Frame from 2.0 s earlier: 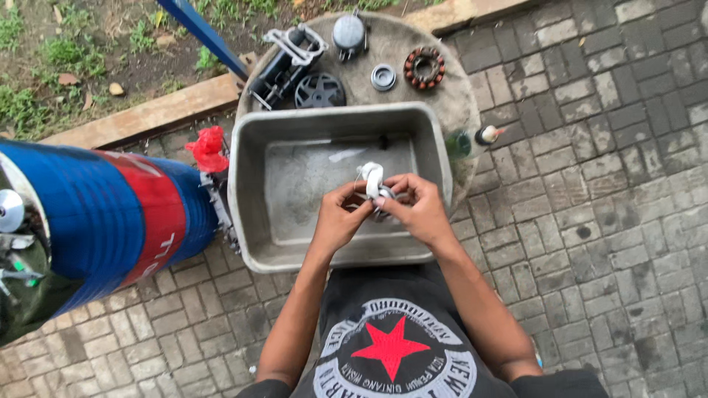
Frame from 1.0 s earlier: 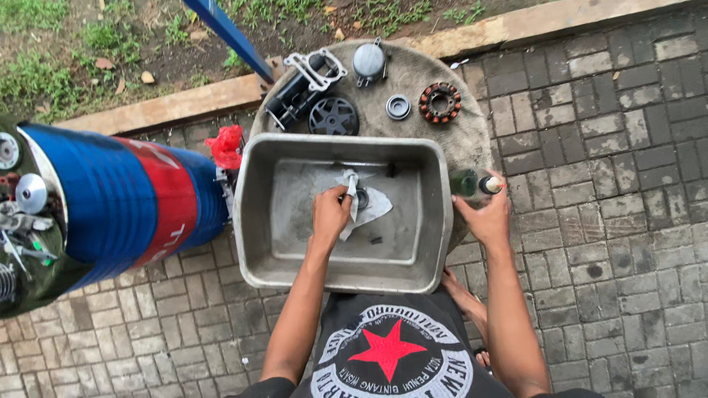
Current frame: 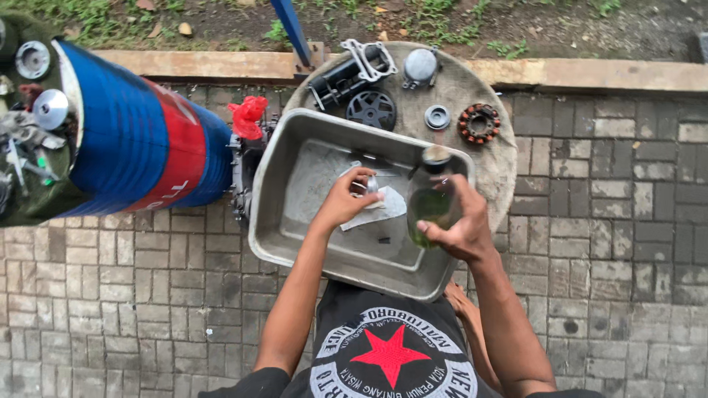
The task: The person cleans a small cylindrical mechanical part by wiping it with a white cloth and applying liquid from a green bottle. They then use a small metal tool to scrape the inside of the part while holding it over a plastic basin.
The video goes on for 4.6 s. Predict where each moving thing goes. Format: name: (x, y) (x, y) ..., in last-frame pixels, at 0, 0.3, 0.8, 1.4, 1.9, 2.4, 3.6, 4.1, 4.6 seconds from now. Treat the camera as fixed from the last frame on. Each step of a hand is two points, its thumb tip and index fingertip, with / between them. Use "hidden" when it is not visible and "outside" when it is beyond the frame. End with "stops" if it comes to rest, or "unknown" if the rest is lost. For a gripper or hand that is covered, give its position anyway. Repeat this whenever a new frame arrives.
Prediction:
round silver metal cap: (368, 186) (323, 185) (327, 182) (359, 179) (373, 174) (371, 182) hidden hidden (351, 184)
round metal cap with black seal ring: (437, 117) (437, 117) (437, 117) (437, 117) (437, 117) (437, 117) (445, 119) (485, 124) (473, 143)
green bottle with red nozzle: (431, 201) (394, 243) (400, 255) (506, 230) (493, 196) (494, 197) (488, 200) (511, 229) (493, 237)
left hand: (380, 197)/(375, 173) (298, 180)/(336, 171) (310, 174)/(332, 155) (365, 181)/(366, 160) (385, 177)/(378, 160) (376, 193)/(376, 171) (437, 135)/(440, 110) (473, 140)/(479, 113) (453, 132)/(485, 136)
right hand: (417, 225)/(436, 179) (390, 259)/(388, 220) (399, 269)/(404, 244) (472, 243)/(510, 207) (464, 208)/(502, 189) (484, 227)/(526, 199) (466, 205)/(506, 186) (484, 243)/(525, 216) (470, 258)/(501, 217)

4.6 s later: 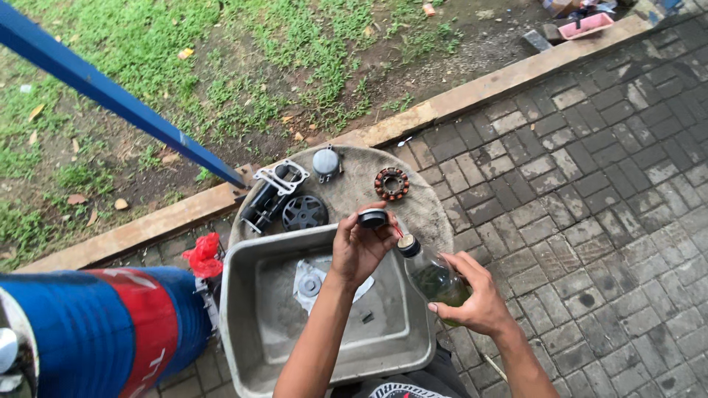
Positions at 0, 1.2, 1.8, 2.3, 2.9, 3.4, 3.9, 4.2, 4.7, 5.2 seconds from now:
round metal cap with black seal ring: (373, 219) (320, 282) (311, 305) (321, 309) (312, 310) (312, 309) (309, 318) (311, 319) (276, 319) (259, 316)
green bottle with red nozzle: (436, 280) (387, 347) (363, 359) (374, 382) (418, 351) (436, 230) stops
left hand: (357, 215)/(383, 205) (311, 278)/(329, 271) (299, 296)/(326, 292) (309, 300)/(335, 298) (295, 305)/(325, 299) (296, 309)/(318, 287) (295, 320)/(317, 305) (299, 319)/(320, 306) (290, 319)/(278, 302) (273, 316)/(254, 297)
right hand: (430, 307)/(437, 257) (386, 369)/(391, 323) (365, 388)/(374, 342) outside/(381, 362) (406, 379)/(422, 318) (416, 243)/(439, 214) (417, 306)/(428, 293) (342, 268)/(340, 254) (338, 259)/(341, 251) (348, 264)/(351, 262)

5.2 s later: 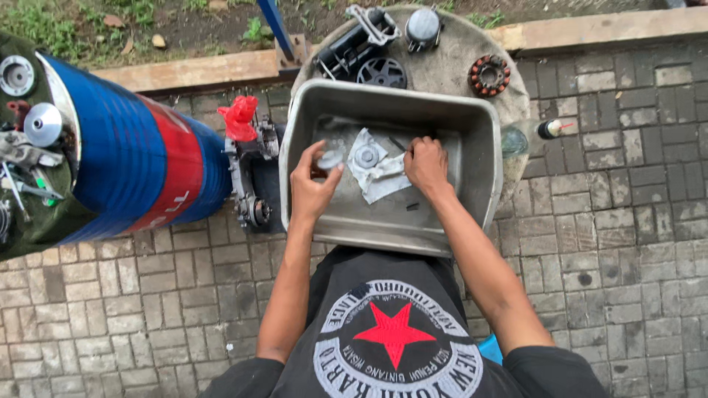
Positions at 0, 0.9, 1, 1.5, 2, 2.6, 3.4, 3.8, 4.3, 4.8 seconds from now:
round metal cap with black seal ring: (327, 160) (366, 165) (366, 165) (358, 177) (368, 176) (373, 184) (373, 197) (374, 201) (377, 206) (383, 207)
flat metal scraper blade: (399, 145) (403, 162) (403, 163) (399, 175) (402, 186) (398, 198) (404, 193) (417, 208) stops
left hand: (338, 166)/(322, 144) (364, 173)/(356, 135) (362, 173)/(366, 144) (357, 164)/(369, 154) (357, 152)/(380, 156) (358, 154)/(398, 164) (343, 152)/(389, 179) (354, 154)/(391, 184) (372, 162)/(393, 190) (374, 164)/(396, 195)
right hand: (408, 154)/(412, 153) (406, 174)/(402, 175) (405, 175)/(403, 178) (405, 184)/(399, 184) (398, 190)/(397, 207) (397, 203)/(393, 219) (416, 196)/(403, 206) (412, 215)/(414, 210) (414, 214)/(416, 209) (419, 215)/(415, 210)

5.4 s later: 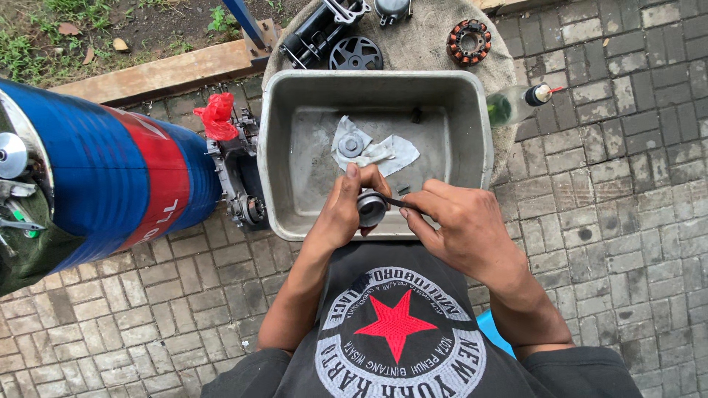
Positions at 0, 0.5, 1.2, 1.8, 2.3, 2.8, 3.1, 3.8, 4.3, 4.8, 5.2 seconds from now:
round metal cap with black seal ring: (371, 209) (372, 214) (370, 210) (375, 215) (376, 211) (369, 210) (360, 205) (362, 203) (363, 202) stops
flat metal scraper blade: (402, 203) (398, 204) (413, 188) (399, 204) (392, 201) (427, 197) (419, 193) (392, 203) (389, 195) (386, 188) (386, 186)
left hand: (355, 163)/(387, 202) (358, 165)/(387, 212) (350, 161)/(390, 198) (363, 164)/(390, 207) (357, 162)/(389, 205) (347, 159)/(391, 198) (356, 182)/(377, 191) (353, 189)/(373, 187) (356, 186)/(372, 186) (353, 187)/(370, 183) (349, 184)/(367, 182)
right hand: (404, 207)/(405, 211) (402, 203)/(405, 211) (404, 202)/(409, 188) (395, 203)/(395, 205) (400, 196)/(399, 203) (413, 203)/(412, 201) (422, 205)/(423, 197) (402, 209)/(386, 201) (400, 203)/(390, 196) stops

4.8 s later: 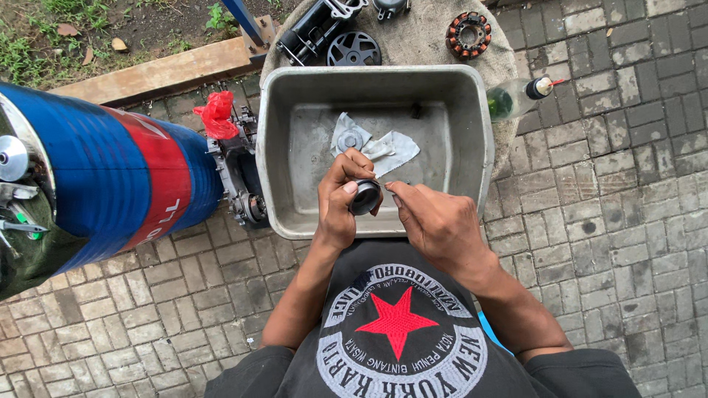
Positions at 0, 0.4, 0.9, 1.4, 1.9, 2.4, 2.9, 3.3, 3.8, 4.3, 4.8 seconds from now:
round metal cap with black seal ring: (364, 197) (361, 195) (355, 191) (352, 191) (347, 188) (346, 187) (345, 187) (346, 185) (344, 179) (366, 179) (351, 191)
flat metal scraper blade: (385, 186) (384, 184) (380, 184) (380, 194) (378, 202) (378, 205) (375, 206) (376, 209) (392, 193) (398, 178) (460, 185)
left hand: (352, 184)/(369, 181) (347, 181)/(365, 179) (339, 179)/(356, 176) (332, 181)/(347, 178) (326, 182)/(340, 180) (321, 182)/(334, 178) (321, 184)/(333, 179) (322, 182)/(333, 177) (322, 169)/(329, 167) (343, 167)/(352, 162) (351, 188)/(359, 169)
right hand: (397, 199)/(389, 192) (397, 199)/(389, 191) (392, 202)/(381, 188) (389, 207)/(381, 199) (383, 211)/(369, 204) (378, 210)/(364, 213) (378, 218)/(365, 224) (380, 219)/(367, 227) (392, 205)/(381, 209) (385, 186)/(384, 196) (443, 216)/(438, 200)

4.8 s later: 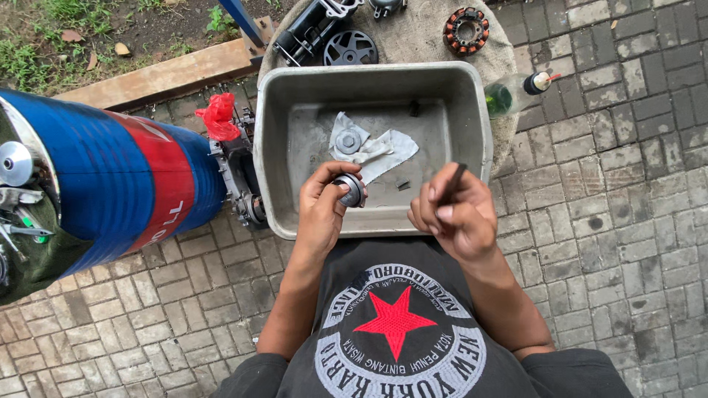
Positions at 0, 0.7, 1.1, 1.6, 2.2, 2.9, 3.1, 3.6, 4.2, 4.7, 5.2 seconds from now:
round metal cap with black seal ring: (347, 190) (356, 192) (348, 180) (358, 184) (353, 165) (350, 150) (350, 151) (350, 160) (345, 172) (358, 181) (345, 182)
flat metal scraper blade: (454, 182) (464, 210) (437, 174) (401, 184) (386, 164) (382, 156) (382, 159) (384, 168) (390, 175) (393, 161) (393, 167)
left hand: (347, 187)/(355, 168) (355, 190)/(363, 171) (350, 195)/(346, 159) (371, 209)/(351, 159) (360, 183)/(345, 141) (363, 166)/(341, 133) (368, 166)/(342, 135) (373, 173)/(335, 140) (372, 195)/(337, 149) (381, 214)/(356, 151) (358, 217)/(340, 144)
right hand: (437, 214)/(432, 198) (433, 238)/(437, 229) (422, 197)/(423, 189) (402, 194)/(387, 195) (390, 174)/(378, 172) (387, 168)/(376, 164) (386, 169)/(375, 167) (389, 179)/(377, 183) (376, 183)/(368, 182) (385, 171)/(378, 179) (396, 176)/(376, 180)

